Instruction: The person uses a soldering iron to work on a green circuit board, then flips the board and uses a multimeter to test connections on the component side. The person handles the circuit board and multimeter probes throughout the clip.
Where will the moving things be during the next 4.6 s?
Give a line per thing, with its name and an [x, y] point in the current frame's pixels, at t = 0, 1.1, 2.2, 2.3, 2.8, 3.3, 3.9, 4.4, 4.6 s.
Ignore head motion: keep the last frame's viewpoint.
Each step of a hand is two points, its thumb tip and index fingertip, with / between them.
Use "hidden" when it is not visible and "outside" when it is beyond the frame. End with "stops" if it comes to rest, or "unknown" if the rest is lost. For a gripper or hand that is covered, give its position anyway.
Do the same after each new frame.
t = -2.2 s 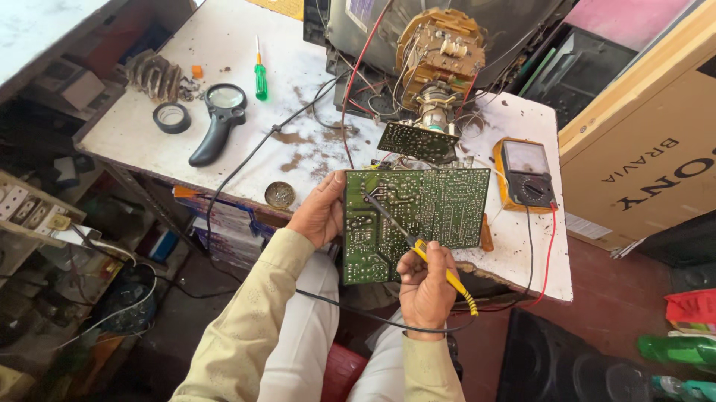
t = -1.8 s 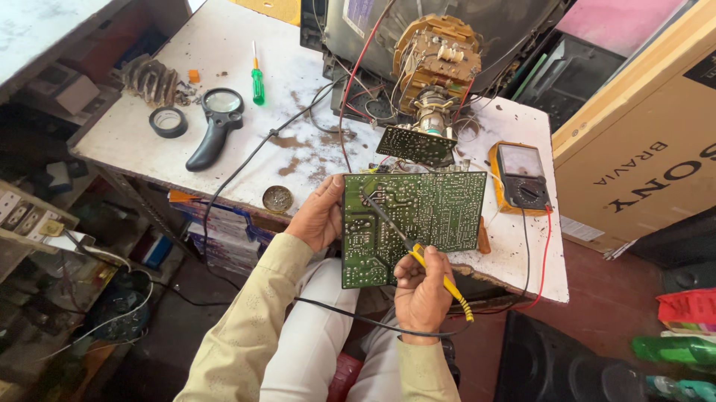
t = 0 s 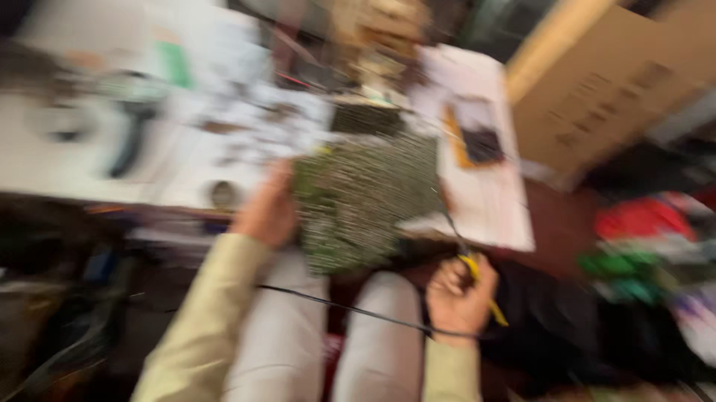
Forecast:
yellow-handled soldering iron: [468, 261] [396, 223] [387, 238] [411, 246] [494, 282] [408, 239] [389, 228] [384, 235] [380, 241]
left hand: [288, 175]/[299, 159] [288, 153]/[311, 157] [289, 158]/[308, 160] [286, 160]/[309, 161] [274, 158]/[311, 161] [284, 160]/[315, 162] [286, 159]/[309, 161] stops
right hand: [484, 259]/[472, 269] [413, 221]/[404, 225] [405, 238]/[395, 245] [431, 248]/[421, 253] [508, 285]/[496, 286] [425, 237]/[417, 241] [404, 224]/[397, 230] [401, 229]/[392, 235] [399, 242]/[390, 250]

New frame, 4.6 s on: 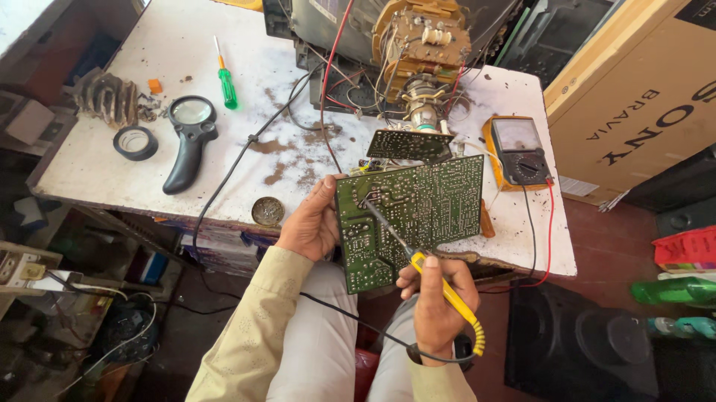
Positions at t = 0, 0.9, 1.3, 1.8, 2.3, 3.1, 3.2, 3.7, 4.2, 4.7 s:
yellow-handled soldering iron: [418, 260] [425, 255] [420, 254] [408, 262] [414, 262] [439, 256] [425, 246] stops
left hand: [328, 178]/[349, 178] [332, 185]/[342, 180] [332, 186]/[339, 183] [333, 187]/[334, 187] [331, 187]/[332, 188] [327, 180]/[341, 182] stops
right hand: [437, 261]/[428, 269] [443, 254]/[433, 256] [437, 251]/[428, 254] [423, 258]/[413, 266] [432, 260]/[421, 267] [460, 259]/[451, 262] [445, 246]/[435, 250] [442, 242]/[432, 249] [437, 241]/[430, 246] [436, 244]/[428, 253]

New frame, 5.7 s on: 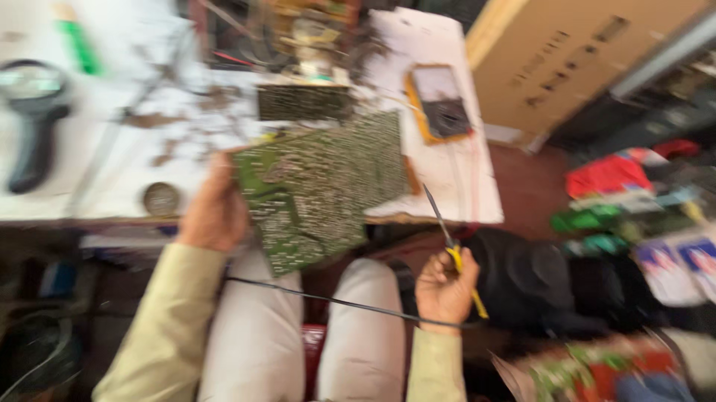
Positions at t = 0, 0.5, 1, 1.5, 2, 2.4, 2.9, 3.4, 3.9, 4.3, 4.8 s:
large green circuit board: [321, 185] [330, 183] [330, 184] [330, 183] [319, 186] [320, 185] [344, 171] [346, 173] [334, 186] stops
yellow-handled soldering iron: [454, 251] [353, 210] [349, 212] [341, 223] [454, 255] [454, 259] [206, 207] [186, 199] [332, 203] [363, 209] [359, 211]
left hand: [221, 157]/[251, 148] [231, 152]/[248, 153] [232, 152]/[250, 152] [231, 153]/[244, 157] [219, 160]/[246, 152] [229, 164]/[246, 148] [256, 162]/[267, 144] [261, 171]/[268, 145] [247, 165]/[261, 146] stops
right hand: [467, 251]/[453, 254] [370, 205]/[360, 211] [365, 205]/[357, 212] [356, 218]/[348, 226] [465, 253]/[454, 258] [465, 255]/[453, 260] [209, 197]/[220, 208] [181, 187]/[199, 201] [348, 193]/[338, 201] [380, 201]/[371, 207] [374, 203]/[363, 211]

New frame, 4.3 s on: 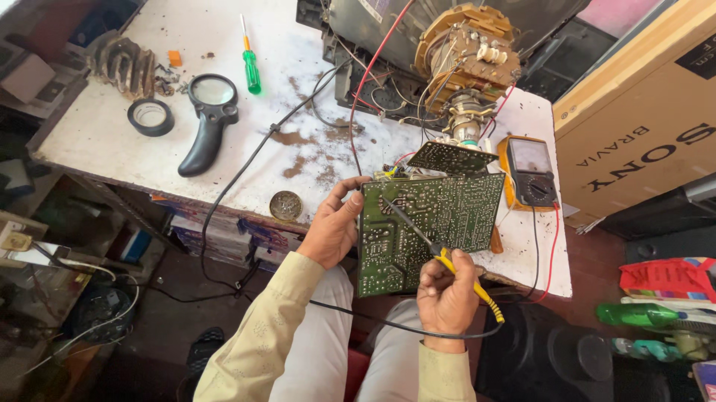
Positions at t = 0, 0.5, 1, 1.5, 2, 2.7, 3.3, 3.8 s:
yellow-handled soldering iron: [443, 256] [439, 256] [430, 267] [512, 316] [420, 281] [407, 279] [411, 273] [456, 288]
right hand: [461, 252]/[450, 255] [455, 253]/[443, 258] [449, 269]/[438, 273] [527, 317]/[516, 319] [432, 286]/[431, 279] [414, 280]/[418, 276] [414, 272]/[420, 273] [471, 297]/[470, 299]

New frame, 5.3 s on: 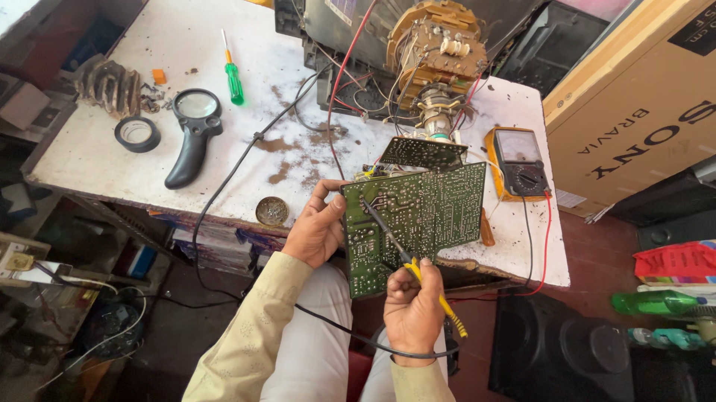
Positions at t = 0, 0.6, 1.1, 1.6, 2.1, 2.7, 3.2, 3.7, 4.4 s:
yellow-handled soldering iron: [413, 266] [475, 291] [445, 274] [422, 261] [416, 264] [415, 270] [395, 271] [392, 267] [388, 263]
right hand: [428, 262]/[418, 270] [490, 291]/[479, 299] [463, 274]/[451, 277] [437, 256]/[426, 264] [429, 259]/[420, 268] [433, 271]/[423, 279] [405, 273]/[401, 277] [401, 264]/[402, 276] [389, 260]/[399, 271]

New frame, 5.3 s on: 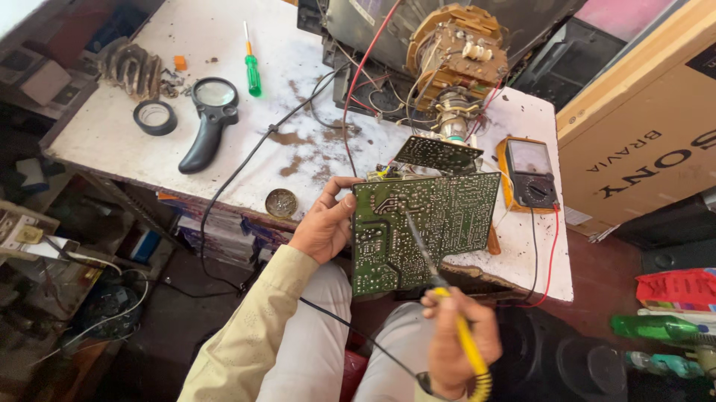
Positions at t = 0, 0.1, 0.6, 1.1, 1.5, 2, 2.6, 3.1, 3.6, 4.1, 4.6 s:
yellow-handled soldering iron: [442, 293] [415, 288] [401, 279] [378, 280] [379, 280] [396, 280] [400, 279] [400, 278] [397, 272] [394, 272] [464, 292]
right hand: [453, 304]/[456, 298] [420, 297]/[429, 288] [396, 287]/[407, 277] [367, 286]/[377, 280] [371, 287]/[381, 280] [404, 285]/[407, 281] [410, 283]/[406, 285] [411, 280]/[404, 286] [404, 273]/[400, 285] [400, 271]/[400, 279] [481, 300]/[474, 306]

